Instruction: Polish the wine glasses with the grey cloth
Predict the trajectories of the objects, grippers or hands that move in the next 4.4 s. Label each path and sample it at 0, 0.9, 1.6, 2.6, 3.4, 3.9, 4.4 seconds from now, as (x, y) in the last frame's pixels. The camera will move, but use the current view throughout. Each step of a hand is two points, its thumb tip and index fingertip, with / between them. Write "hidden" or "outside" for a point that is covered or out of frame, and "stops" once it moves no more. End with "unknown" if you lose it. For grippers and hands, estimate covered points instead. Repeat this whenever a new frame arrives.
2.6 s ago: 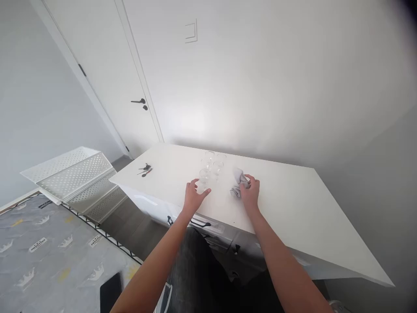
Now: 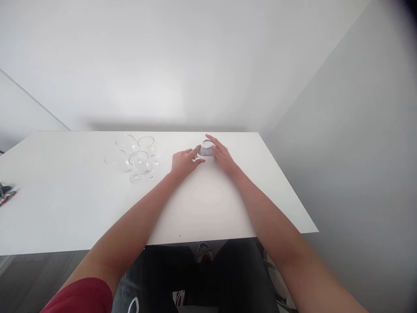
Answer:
grey cloth: (207, 149) (209, 149) (217, 149) (211, 138) (215, 144) (203, 145) (208, 148)
clear wine glass: (203, 152) (204, 152) (207, 152) (207, 150) (211, 154) (202, 151) (211, 155)
left hand: (203, 160)/(201, 148) (204, 160)/(201, 147) (205, 162)/(203, 148) (204, 155)/(197, 164) (208, 159)/(198, 166) (199, 156)/(195, 163) (208, 159)/(199, 166)
right hand: (213, 144)/(206, 137) (218, 141)/(207, 143) (226, 136)/(215, 142) (226, 135)/(212, 139) (222, 138)/(218, 147) (203, 152)/(204, 152) (215, 141)/(217, 141)

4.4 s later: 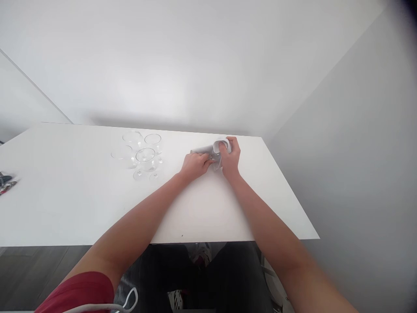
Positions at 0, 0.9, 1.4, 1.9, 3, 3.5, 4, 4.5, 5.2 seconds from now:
grey cloth: (214, 149) (212, 153) (206, 160) (208, 158) (222, 148) (205, 154) (218, 150) (223, 146) (219, 152)
clear wine glass: (216, 156) (205, 145) (202, 149) (202, 147) (201, 147) (198, 145) (196, 143) (200, 144) (200, 143)
left hand: (213, 160)/(203, 166) (208, 152)/(201, 162) (199, 141)/(204, 138) (197, 141)/(203, 138) (198, 144)/(198, 137) (195, 143)/(197, 133) (194, 143)/(189, 134) (197, 143)/(196, 141) (197, 145)/(194, 131)
right hand: (221, 142)/(223, 143) (210, 148)/(206, 142) (204, 156)/(207, 153) (205, 154)/(209, 154) (225, 146)/(227, 145) (203, 156)/(208, 155) (226, 139)/(219, 142) (221, 145)/(220, 151) (222, 141)/(217, 150)

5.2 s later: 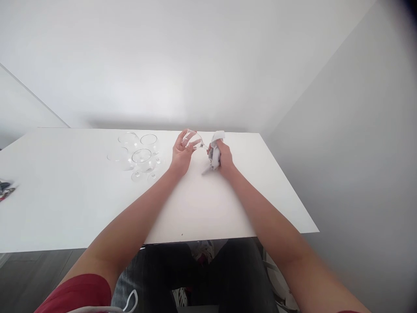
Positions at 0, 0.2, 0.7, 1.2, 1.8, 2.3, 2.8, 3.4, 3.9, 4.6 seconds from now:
grey cloth: (215, 150) (218, 148) (199, 165) (224, 156) (228, 158) (184, 160) (190, 144) (213, 146) (195, 145) (199, 149)
clear wine glass: (195, 141) (192, 142) (194, 144) (235, 134) (244, 140) stops
clear wine glass: (150, 144) (150, 144) (150, 144) (150, 144) (150, 144) (150, 144) (174, 136) (182, 140) (183, 143) (187, 141)
left hand: (193, 143)/(189, 130) (191, 140)/(188, 130) (199, 145)/(192, 131) (184, 137)/(186, 139) (196, 142)/(186, 155) unknown
right hand: (217, 138)/(213, 148) (218, 146)/(215, 144) (204, 168)/(193, 160) (223, 155)/(223, 153) (232, 157)/(232, 158) (184, 162)/(172, 144) (185, 138)/(185, 139) (217, 141)/(212, 142) (202, 152)/(192, 142) (196, 153)/(201, 134)

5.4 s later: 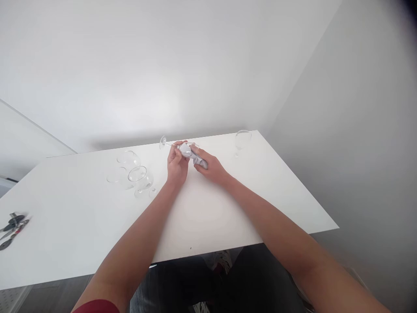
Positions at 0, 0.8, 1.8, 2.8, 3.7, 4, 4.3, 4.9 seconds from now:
grey cloth: (194, 156) (201, 157) (211, 157) (209, 143) (215, 143) (205, 148) (203, 163) (205, 159)
clear wine glass: (183, 150) (189, 149) (198, 160) (198, 152) (203, 149) (191, 146) (181, 144) (191, 146)
left hand: (179, 147)/(185, 144) (188, 151)/(189, 142) (202, 163)/(200, 154) (198, 159)/(204, 166) (201, 159)/(204, 165) (194, 153)/(198, 158) (186, 149)/(191, 155) (192, 152)/(197, 158)
right hand: (196, 164)/(191, 147) (201, 160)/(194, 154) (210, 160)/(205, 155) (216, 144)/(214, 146) (222, 140)/(214, 139) (207, 154)/(209, 151) (207, 158)/(208, 151) (209, 157)/(218, 160)

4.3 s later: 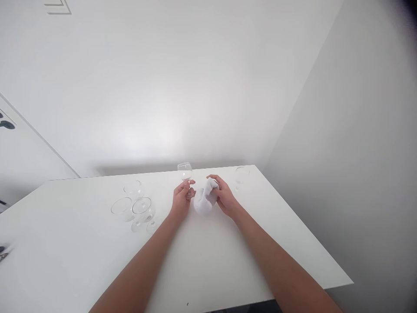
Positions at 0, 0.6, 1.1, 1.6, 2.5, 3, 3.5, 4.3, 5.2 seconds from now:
grey cloth: (205, 197) (208, 193) (215, 198) (203, 193) (211, 184) (214, 184) (214, 184) (202, 183) (197, 205)
clear wine glass: (186, 177) (195, 179) (199, 182) (203, 180) (214, 183) (215, 185) (214, 185) (209, 180) (192, 188)
left hand: (190, 182)/(194, 187) (196, 185)/(200, 191) (198, 188)/(203, 194) (206, 194)/(206, 198) (211, 195)/(208, 205) (211, 198)/(207, 207) (211, 196)/(207, 207) (206, 192)/(206, 191) (191, 180)/(194, 178)
right hand: (210, 192)/(211, 185) (211, 191)/(220, 194) (214, 184)/(218, 191) (208, 184)/(210, 180) (208, 187)/(210, 185) (208, 188)/(213, 177) (206, 189)/(213, 175) (202, 185)/(202, 183) (193, 198)/(197, 202)

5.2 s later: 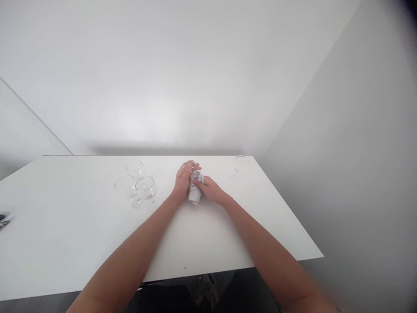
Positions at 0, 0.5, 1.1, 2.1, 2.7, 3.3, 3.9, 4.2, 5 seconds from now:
grey cloth: (196, 187) (199, 185) (199, 186) (212, 177) (209, 177) (208, 178) (198, 182) (196, 189) (215, 210)
clear wine glass: (192, 171) (192, 171) (195, 170) (199, 169) (197, 167) (195, 167) (189, 166) (197, 168) (222, 163)
left hand: (191, 163)/(194, 162) (191, 163)/(197, 163) (192, 163)/(199, 162) (200, 172)/(199, 162) (193, 166)/(196, 160) (191, 166)/(196, 160) (191, 166)/(187, 156) (201, 171)/(196, 157) (194, 164)/(190, 177)
right hand: (192, 180)/(196, 185) (195, 179)/(200, 183) (197, 176)/(199, 181) (216, 164)/(215, 171) (211, 165)/(210, 172) (213, 163)/(211, 172) (198, 185)/(195, 183) (197, 193)/(196, 193) (212, 191)/(211, 188)

